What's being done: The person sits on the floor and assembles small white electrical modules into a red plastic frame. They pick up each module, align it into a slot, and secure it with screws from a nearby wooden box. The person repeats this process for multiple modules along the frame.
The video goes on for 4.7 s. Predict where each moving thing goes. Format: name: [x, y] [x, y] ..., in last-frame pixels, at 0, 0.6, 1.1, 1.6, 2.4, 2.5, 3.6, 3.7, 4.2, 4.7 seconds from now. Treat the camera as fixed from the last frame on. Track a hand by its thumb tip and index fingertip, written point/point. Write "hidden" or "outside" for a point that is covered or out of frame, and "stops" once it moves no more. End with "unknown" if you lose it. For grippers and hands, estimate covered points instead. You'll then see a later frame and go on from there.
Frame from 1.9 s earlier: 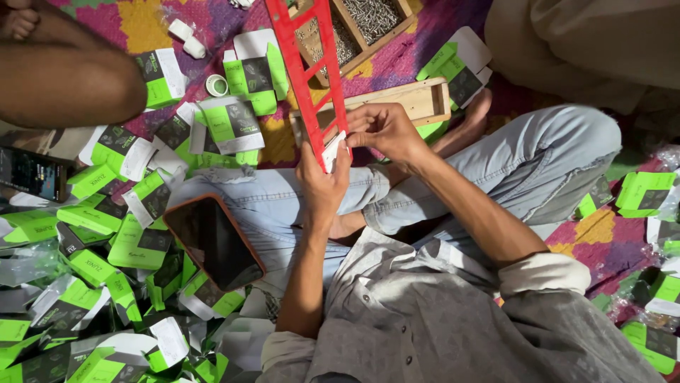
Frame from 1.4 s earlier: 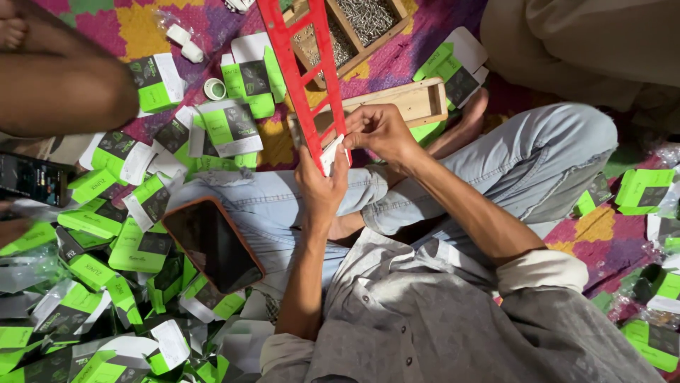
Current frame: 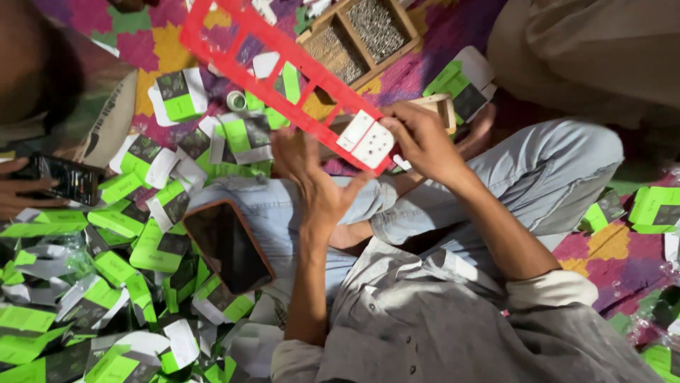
red plastic switch frame: [289, 81] [400, 169] [351, 144] [312, 177] [321, 172] [326, 172] [351, 179] [351, 179] [348, 177] [342, 177]
left hand: [369, 167]/[316, 137] [451, 193]/[469, 141] [363, 159]/[339, 107] [269, 161]/[304, 130] [284, 153]/[321, 125] [290, 152]/[325, 124] [315, 155]/[354, 140] [316, 155]/[355, 140] [312, 155]/[351, 137] [304, 155]/[344, 136]
right hand: [383, 124]/[380, 122] [494, 120]/[485, 122] [476, 72]/[458, 88] [350, 69]/[334, 65] [351, 75]/[356, 72] [357, 91]/[364, 89] [361, 137]/[357, 127] [362, 137]/[358, 127] [358, 146]/[358, 127] [354, 159]/[348, 136]

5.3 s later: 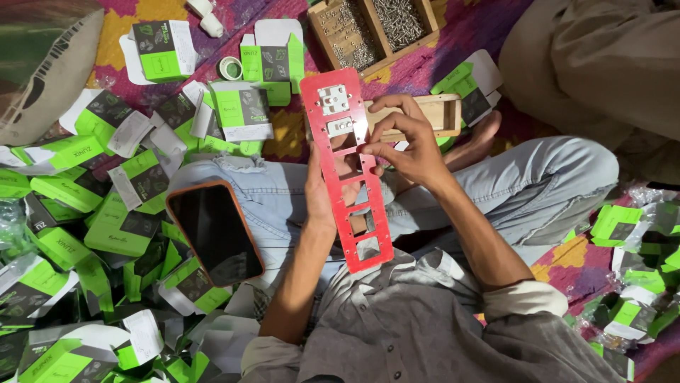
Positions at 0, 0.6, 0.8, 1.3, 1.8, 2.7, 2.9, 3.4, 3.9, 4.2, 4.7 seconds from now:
red plastic switch frame: [347, 170] [353, 161] [361, 151] [364, 154] [405, 165] [412, 171] stops
white switch module: hidden hidden hidden hidden hidden hidden outside [415, 143] [378, 182] [378, 178] [379, 176]
left hand: [309, 144]/[357, 128] [311, 148]/[342, 119] [333, 155]/[334, 115] [349, 151]/[338, 125] [359, 177]/[326, 131] [370, 173]/[345, 163] [370, 173]/[345, 164] [370, 175]/[344, 165] [370, 179]/[344, 163] [374, 183]/[342, 159] [375, 182]/[341, 161]
right hand: [363, 152]/[369, 135] [367, 148]/[370, 116] [381, 131]/[372, 107] [385, 128]/[375, 106] [368, 151]/[349, 138] outside outside [419, 158]/[427, 133] [381, 189]/[390, 185] [384, 182]/[402, 159] [380, 187]/[388, 143]

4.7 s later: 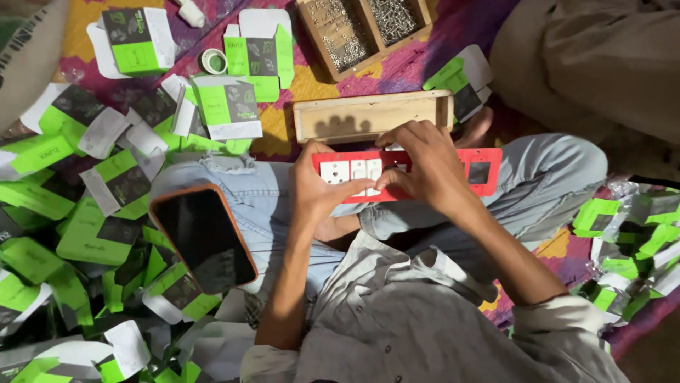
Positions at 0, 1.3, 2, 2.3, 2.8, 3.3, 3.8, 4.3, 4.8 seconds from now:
right hand: [375, 187]/[384, 142] [393, 9]/[400, 6] [470, 63]/[488, 76] [457, 103]/[466, 108] [427, 100]/[425, 89] [358, 98]/[338, 84] [363, 98]/[344, 82] [351, 108]/[343, 88] [368, 96]/[348, 88]

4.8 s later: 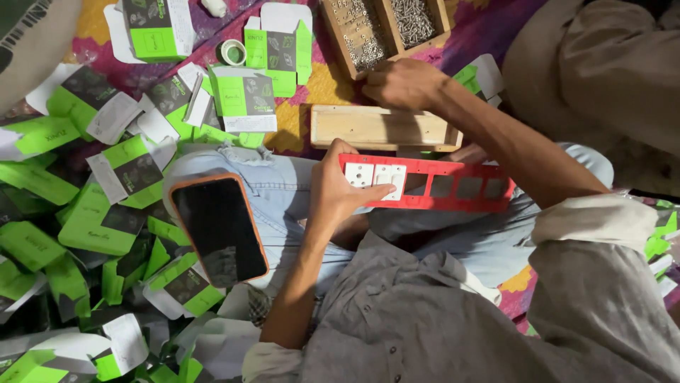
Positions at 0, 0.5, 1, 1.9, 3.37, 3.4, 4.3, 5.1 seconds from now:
red plastic switch frame: [427, 183] [428, 185] [428, 186] [439, 177] [269, 55] [271, 57] [356, 76] [366, 82]
white switch module: [396, 182] [398, 183] [396, 184] [401, 169] [308, 128] [310, 128] [363, 135] [368, 137]
left hand: [391, 187]/[357, 163] [392, 189]/[356, 160] [392, 189]/[355, 158] [400, 210]/[388, 142] [271, 142]/[315, 111] [272, 144]/[315, 112] [334, 139]/[371, 134] [337, 140]/[374, 136]
right hand: [382, 99]/[363, 89] [416, 175]/[412, 161] [407, 180]/[402, 166] [419, 155]/[415, 151] [357, 35]/[341, 29] [358, 35]/[341, 30] [412, 123]/[413, 118] [391, 143]/[391, 129]

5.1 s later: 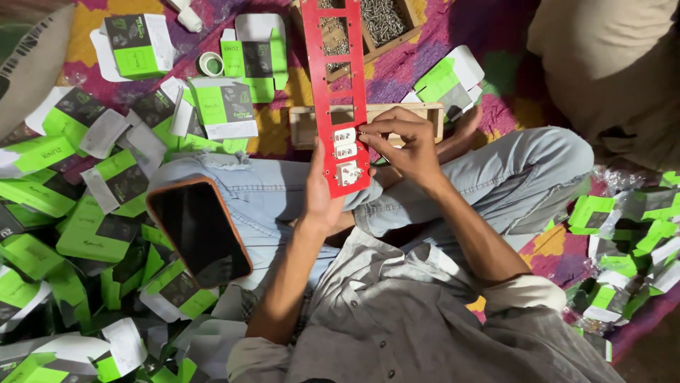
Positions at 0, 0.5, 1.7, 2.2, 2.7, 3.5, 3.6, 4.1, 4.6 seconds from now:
red plastic switch frame: [337, 83] [338, 84] [319, 85] [318, 85] [318, 86] [318, 84] [319, 84] [339, 73] [301, 94]
white switch module: [344, 136] [345, 138] [332, 135] [332, 135] [333, 135] [333, 135] [333, 135] [349, 128] [326, 144]
left hand: [313, 142]/[351, 135] [313, 142]/[351, 135] [299, 142]/[340, 130] [298, 143]/[338, 129] [299, 142]/[340, 129] [300, 142]/[343, 129] [300, 142]/[343, 129] [332, 152]/[325, 126] [335, 146]/[322, 134]
right hand: [366, 140]/[365, 127] [363, 140]/[364, 126] [366, 166]/[363, 129] [359, 162]/[362, 143] [359, 160]/[360, 138] [359, 160]/[358, 129] [360, 161]/[355, 130] [367, 164]/[362, 113] [372, 106]/[360, 78]

